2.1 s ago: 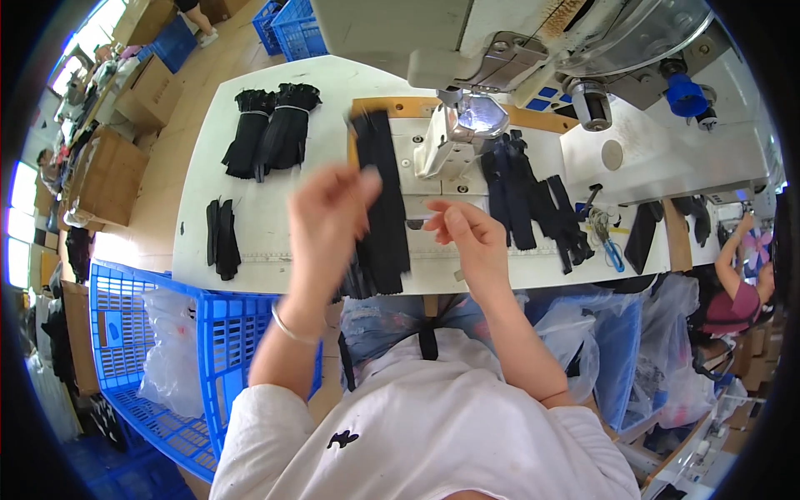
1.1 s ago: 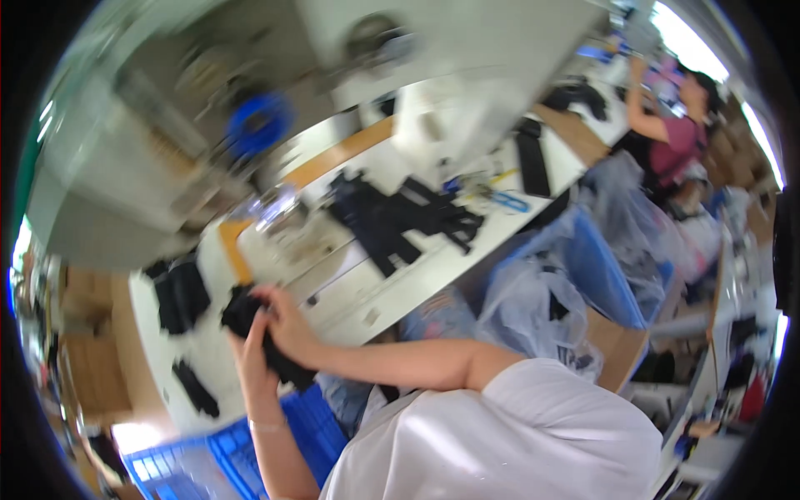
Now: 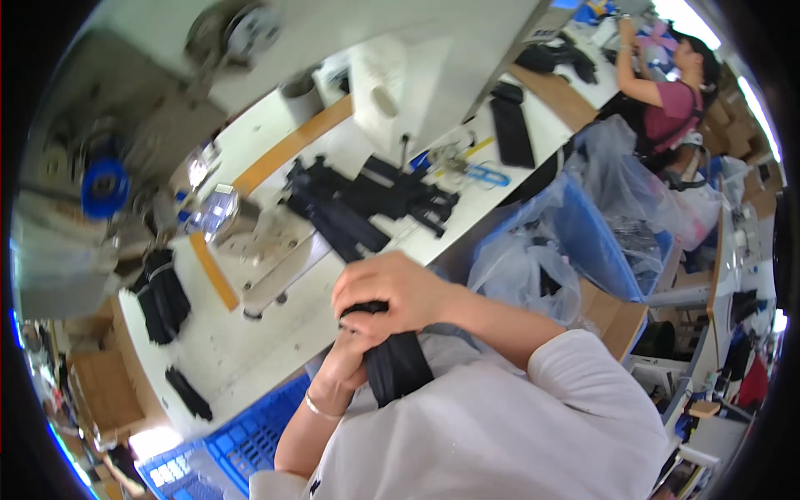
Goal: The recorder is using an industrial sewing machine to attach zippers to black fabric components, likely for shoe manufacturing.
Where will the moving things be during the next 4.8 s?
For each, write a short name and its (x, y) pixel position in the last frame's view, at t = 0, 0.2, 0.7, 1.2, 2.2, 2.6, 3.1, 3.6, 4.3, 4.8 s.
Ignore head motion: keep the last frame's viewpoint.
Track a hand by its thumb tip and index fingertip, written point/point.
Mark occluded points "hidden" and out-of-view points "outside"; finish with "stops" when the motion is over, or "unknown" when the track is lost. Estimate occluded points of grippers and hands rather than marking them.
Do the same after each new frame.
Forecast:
bundle of black zippers: (390, 352) (389, 356) (370, 323) (360, 334) (321, 321) (340, 315) (314, 366) (279, 361) (253, 359) (177, 272)
rubber band: hidden hidden hidden (465, 135) hidden hidden (338, 315) (290, 331) (244, 344) (168, 255)
left hand: (388, 334)/(400, 312) (376, 335)/(401, 313) (370, 316)/(386, 304) (361, 328)/(369, 311) (328, 334)/(310, 309) (323, 328)/(312, 311) (305, 358)/(324, 331) (299, 358)/(286, 334) (254, 337)/(240, 316) (181, 247)/(153, 257)
right hand: (355, 322)/(347, 312) (350, 328)/(347, 320) (420, 179)/(417, 173) (460, 124)/(462, 123) (356, 390)/(297, 354) (328, 385)/(282, 377) (374, 276)/(366, 275) (365, 265)/(337, 257) (339, 343)/(313, 327) (375, 348)/(357, 337)

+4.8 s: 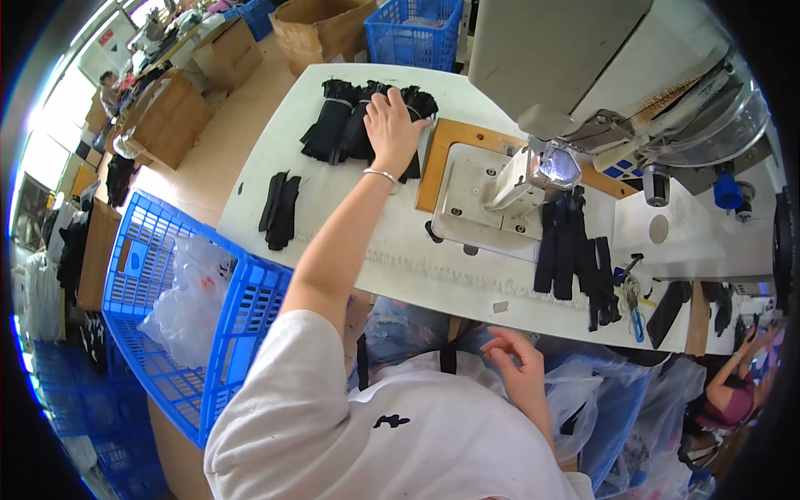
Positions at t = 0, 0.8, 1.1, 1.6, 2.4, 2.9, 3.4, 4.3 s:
stack of black fabric strips: (280, 209) (338, 222) (485, 256) (509, 255) (506, 267) stops
black zipper: hidden hidden (612, 300) (612, 300) (635, 298) (619, 290) (587, 249) (503, 347)
black zipper: hidden hidden hidden hidden hidden hidden (609, 297) (588, 265)
left hand: (428, 120)/(396, 96) (322, 256)/(321, 221) (457, 288)/(463, 247) (511, 341)/(534, 305) (565, 309)/(588, 267) (580, 297)/(585, 278) (573, 273)/(574, 262) (497, 334)/(495, 321)
right hand: (494, 354)/(491, 334) (453, 343)/(446, 327) (475, 325)/(485, 294) (594, 303)/(610, 284) (636, 319)/(643, 302) (614, 311)/(637, 298) (624, 301)/(621, 294) (502, 355)/(503, 352)

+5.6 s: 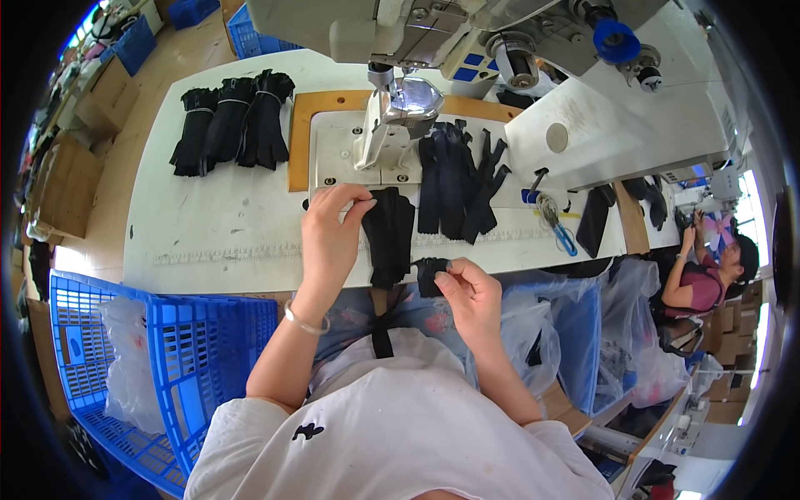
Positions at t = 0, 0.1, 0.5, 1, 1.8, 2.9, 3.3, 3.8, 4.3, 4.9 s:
black zipper: (431, 276) (423, 278) (418, 244) (405, 230) (395, 175) (389, 174) (390, 169) (389, 125) (348, 122) (302, 222)
black zipper: (484, 197) (484, 197) (484, 197) (484, 197) (484, 197) (484, 197) (484, 197) (484, 197) (484, 197) (462, 205)
left hand: (369, 209)/(363, 195) (383, 212)/(378, 199) (401, 223)/(400, 205) (392, 188)/(386, 175) (369, 101)/(369, 105) (376, 175)/(375, 181) (378, 153)/(379, 159) (366, 95)/(362, 105) (315, 95)/(320, 100) (418, 233)/(420, 208)
right hand: (436, 276)/(441, 276) (431, 267)/(436, 264) (415, 235)/(421, 231) (405, 217)/(410, 223) (394, 132)/(390, 140) (393, 210)/(395, 212) (396, 190)/(396, 193) (400, 140)/(399, 152) (482, 202)/(500, 182) (471, 216)/(473, 193)

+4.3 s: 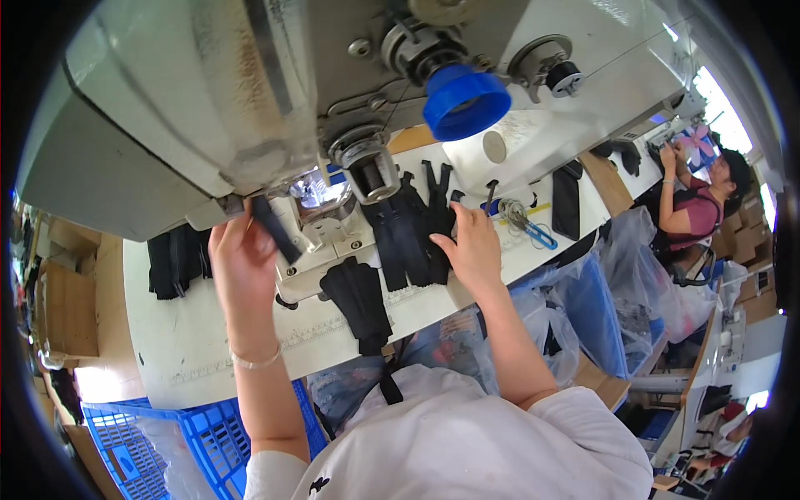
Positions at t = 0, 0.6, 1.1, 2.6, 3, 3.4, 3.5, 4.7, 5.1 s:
black zipper: (275, 229) (273, 319) stops
black zipper: (441, 219) (421, 252) (354, 328) (379, 323) (386, 327) (387, 329) (385, 329) (330, 273) (330, 269)
left hand: (240, 208)/(245, 211) (380, 304)/(375, 277) (360, 331)/(351, 322) (350, 294)/(349, 283) (368, 309)/(359, 291) (364, 306)/(355, 290) (361, 303)/(352, 288) (287, 202)/(288, 201) (318, 244)/(307, 248)
right hand: (442, 234)/(453, 207) (427, 265)/(422, 242) (369, 338)/(371, 329) (386, 312)/(391, 306) (387, 316)/(394, 313) (382, 313)/(390, 309) (381, 311)/(387, 308) (314, 222)/(320, 227) (337, 254)/(340, 253)

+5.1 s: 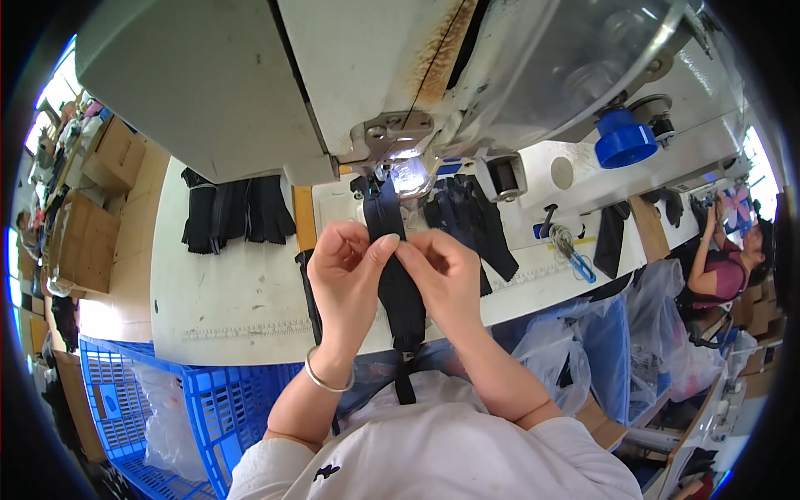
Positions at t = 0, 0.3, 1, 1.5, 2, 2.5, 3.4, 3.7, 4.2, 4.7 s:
black zipper: (392, 256) (389, 253) (391, 253) (378, 208) (354, 203) (318, 292) stops
black zipper: (496, 230) (496, 230) (496, 230) (496, 230) (496, 230) (520, 199) (463, 350) (469, 346) (442, 308) (434, 312)
left hand: (384, 229)/(371, 231) (380, 231)/(376, 246) (378, 224)/(376, 226) (352, 154)/(349, 157) (312, 159)/(314, 163) (313, 286)/(301, 274) (427, 302)/(418, 286) (420, 274)/(412, 258) (412, 261)/(414, 257) (413, 285)/(408, 265)
right hand: (401, 243)/(401, 243) (399, 279)/(398, 274) (403, 267)/(401, 269) (394, 214)/(394, 222) (489, 218)/(498, 200) (512, 209)/(515, 190) (461, 333)/(461, 341) (471, 326)/(471, 325) (449, 290)/(450, 284) (432, 280)/(438, 282)

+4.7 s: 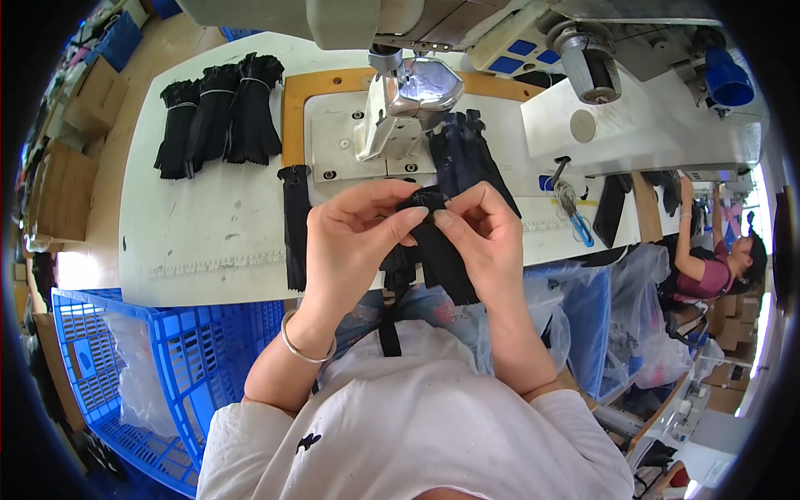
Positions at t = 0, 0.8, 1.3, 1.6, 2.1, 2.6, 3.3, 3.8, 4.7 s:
black zipper: (440, 246) (401, 193) (401, 178) (400, 178) (390, 177) (394, 170) (387, 109) (299, 197) (294, 227)
black zipper: hidden hidden hidden hidden hidden hidden (473, 163) (467, 150) (422, 289)
left hand: (416, 213)/(412, 191) (385, 115)/(384, 106) (376, 84)/(378, 76) (378, 89)/(378, 85) (378, 141)/(375, 150) (378, 112)/(381, 125) (349, 57)/(353, 50) (326, 200)/(306, 186) (410, 263)/(404, 257)
right hand: (437, 211)/(442, 215) (407, 150)/(404, 165) (407, 114)/(404, 134) (405, 122)/(403, 134) (396, 202)/(399, 205) (400, 180)/(404, 188) (454, 196)/(454, 191) (484, 170)/(489, 159) (436, 301)/(441, 298)

